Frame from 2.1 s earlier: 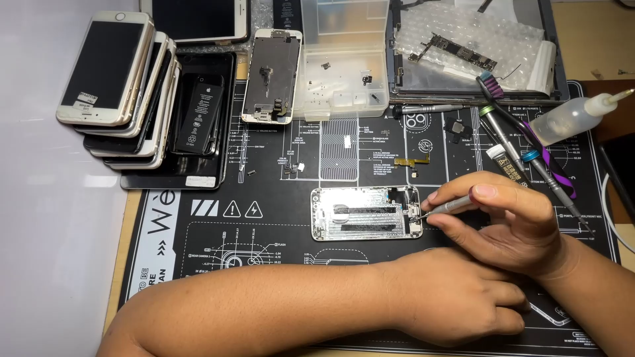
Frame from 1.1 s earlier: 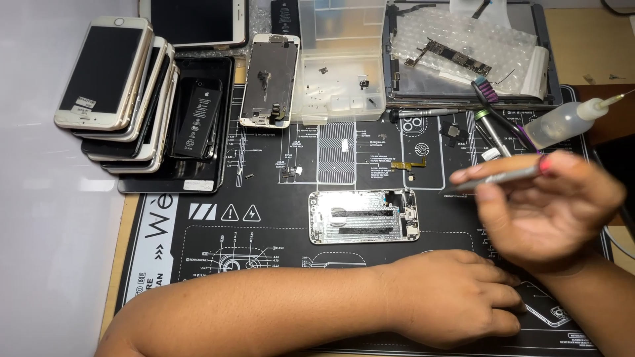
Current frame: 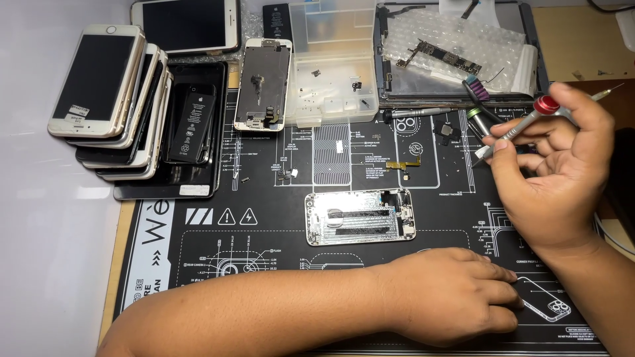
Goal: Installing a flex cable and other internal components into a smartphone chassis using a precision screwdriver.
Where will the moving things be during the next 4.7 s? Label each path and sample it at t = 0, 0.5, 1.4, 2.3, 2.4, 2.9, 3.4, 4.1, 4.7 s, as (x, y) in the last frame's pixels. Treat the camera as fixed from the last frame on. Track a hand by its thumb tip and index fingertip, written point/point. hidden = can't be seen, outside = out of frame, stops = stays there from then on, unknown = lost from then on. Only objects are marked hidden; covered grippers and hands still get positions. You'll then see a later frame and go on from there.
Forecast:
silver precision screwdriver with red cap: (516, 130) (517, 164) (515, 178) (517, 197) (508, 195) (478, 209) (461, 226) (429, 225) (429, 231)
right hand: (504, 140)/(557, 91) (494, 162)/(498, 167) (487, 169)/(484, 173) (490, 188)/(465, 202) (484, 185)/(462, 205) (453, 202)/(435, 218) (449, 225)/(419, 205) (414, 218)/(406, 206) (411, 215)/(405, 206)

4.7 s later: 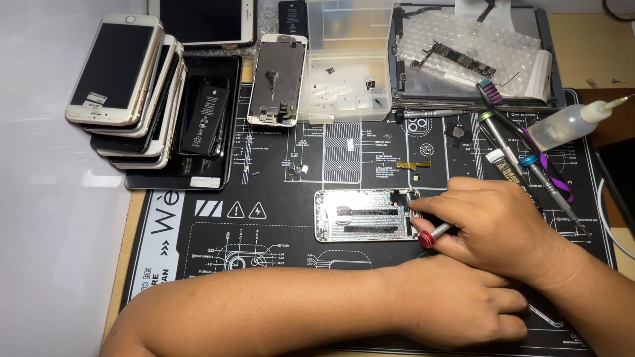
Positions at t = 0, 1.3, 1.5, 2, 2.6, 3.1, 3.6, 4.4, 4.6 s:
silver precision screwdriver with red cap: (439, 232) (435, 221) (434, 221) (445, 224) (538, 163) (481, 160) (480, 166) (480, 191) (464, 203)
right hand: (421, 215)/(415, 206) (430, 224)/(417, 207) (430, 225)/(417, 209) (430, 225)/(426, 220) (503, 159)/(505, 160) (452, 171)/(456, 159) (464, 165)/(466, 155) (473, 198)/(555, 138) (451, 213)/(499, 177)

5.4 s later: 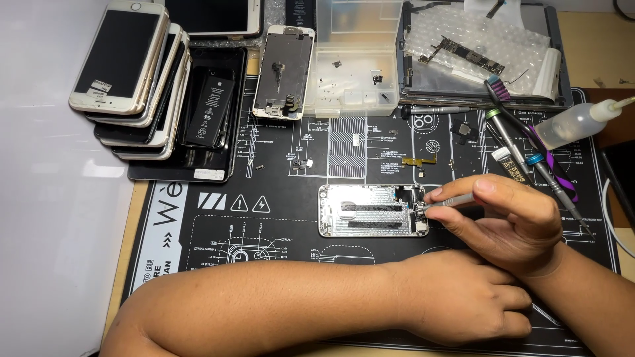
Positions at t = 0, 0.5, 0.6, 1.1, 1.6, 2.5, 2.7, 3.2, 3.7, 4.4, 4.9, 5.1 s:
silver precision screwdriver with red cap: (451, 201) (445, 201) (440, 206) (439, 201) (442, 200) (468, 192) (502, 189) (440, 152) (384, 146) (385, 187) (388, 207) (397, 197)
right hand: (430, 217)/(488, 188) (432, 212)/(467, 189) (437, 216)/(462, 200) (426, 213)/(460, 188) (426, 223)/(473, 184) (452, 205)/(513, 181) (483, 203)/(563, 181) (425, 168)/(480, 133) (376, 163)/(397, 122) (367, 185)/(359, 184) (365, 196)/(361, 189) (373, 192)/(361, 175)

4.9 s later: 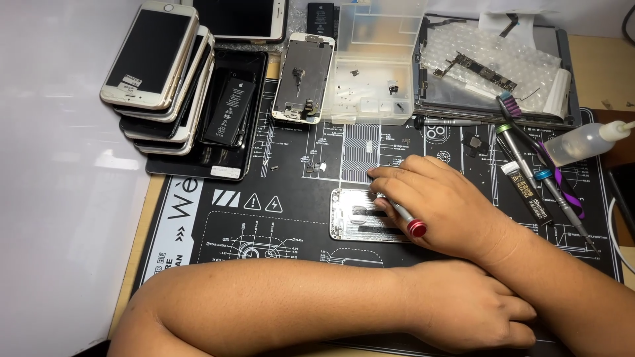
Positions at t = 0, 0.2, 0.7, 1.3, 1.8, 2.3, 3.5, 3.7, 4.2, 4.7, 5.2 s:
silver precision screwdriver with red cap: (402, 211) (411, 202) (448, 174) (467, 206) (465, 228) (463, 228) (454, 225) (457, 223) (454, 223) (454, 222) (470, 210)
left hand: (504, 335)/(512, 332) (502, 336)/(514, 333) (506, 338)/(514, 336) (506, 320)/(507, 321) (500, 316)/(504, 323) (499, 312)/(500, 318) (505, 347)/(504, 344) (510, 346)/(510, 341) stops
right hand: (380, 199)/(376, 192) (388, 196)/(377, 179) (417, 171)/(399, 158) (437, 221)/(505, 188) (443, 232)/(517, 216) (436, 245)/(494, 216) (458, 232)/(487, 209) (446, 237)/(489, 205) (441, 247)/(484, 204) (447, 238)/(485, 200) (458, 223)/(515, 191)

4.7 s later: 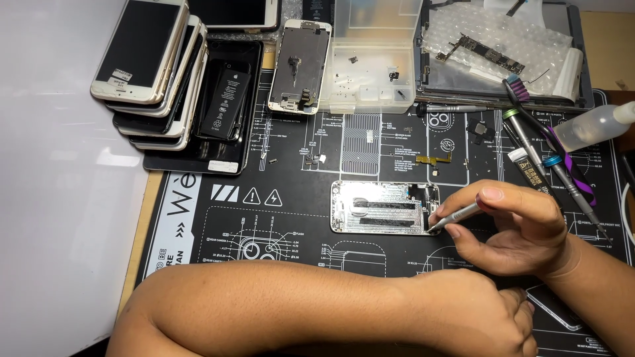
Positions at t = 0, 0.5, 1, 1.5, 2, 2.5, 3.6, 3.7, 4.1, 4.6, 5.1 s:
silver precision screwdriver with red cap: (457, 215) (473, 202) (490, 159) (439, 142) (432, 145) (432, 181) (434, 197) (436, 197) (522, 199) (500, 193) (443, 234)
right hand: (450, 231)/(489, 192) (461, 216)/(521, 183) (469, 173)/(540, 145) (424, 160)/(469, 124) (420, 164)/(460, 126) (403, 178)/(399, 172) (411, 186)/(398, 171) (412, 186)/(400, 173) (450, 176)/(454, 178) (476, 199)/(478, 140) (448, 228)/(415, 213)

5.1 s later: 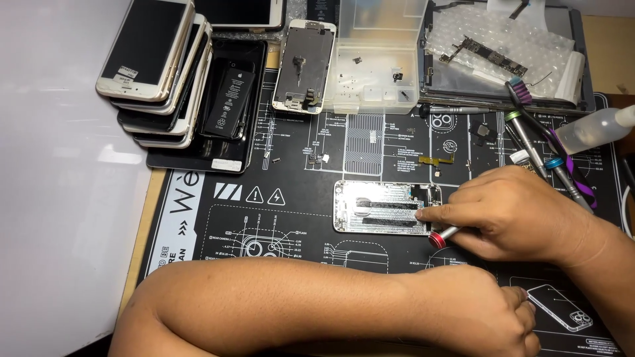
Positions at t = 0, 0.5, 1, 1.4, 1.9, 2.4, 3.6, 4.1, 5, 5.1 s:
silver precision screwdriver with red cap: (446, 234) (433, 221) (440, 215) (428, 167) (422, 174) (525, 163) (474, 205) stops
left hand: (519, 341)/(514, 336) (517, 342)/(514, 337) (520, 342)/(514, 338) (521, 339)/(515, 338) (522, 339)/(516, 337) (519, 335)/(513, 335) (509, 317)/(502, 309) (466, 282)/(453, 254) (464, 280)/(454, 256) (462, 278)/(454, 256)
right hand: (451, 228)/(419, 213) (454, 217)/(430, 214) (449, 220)/(431, 212) (414, 174)/(407, 160) (412, 180)/(400, 163) (508, 170)/(479, 147) (469, 203)/(503, 182) (468, 204)/(501, 183) (470, 204)/(508, 181) (470, 204)/(508, 180)

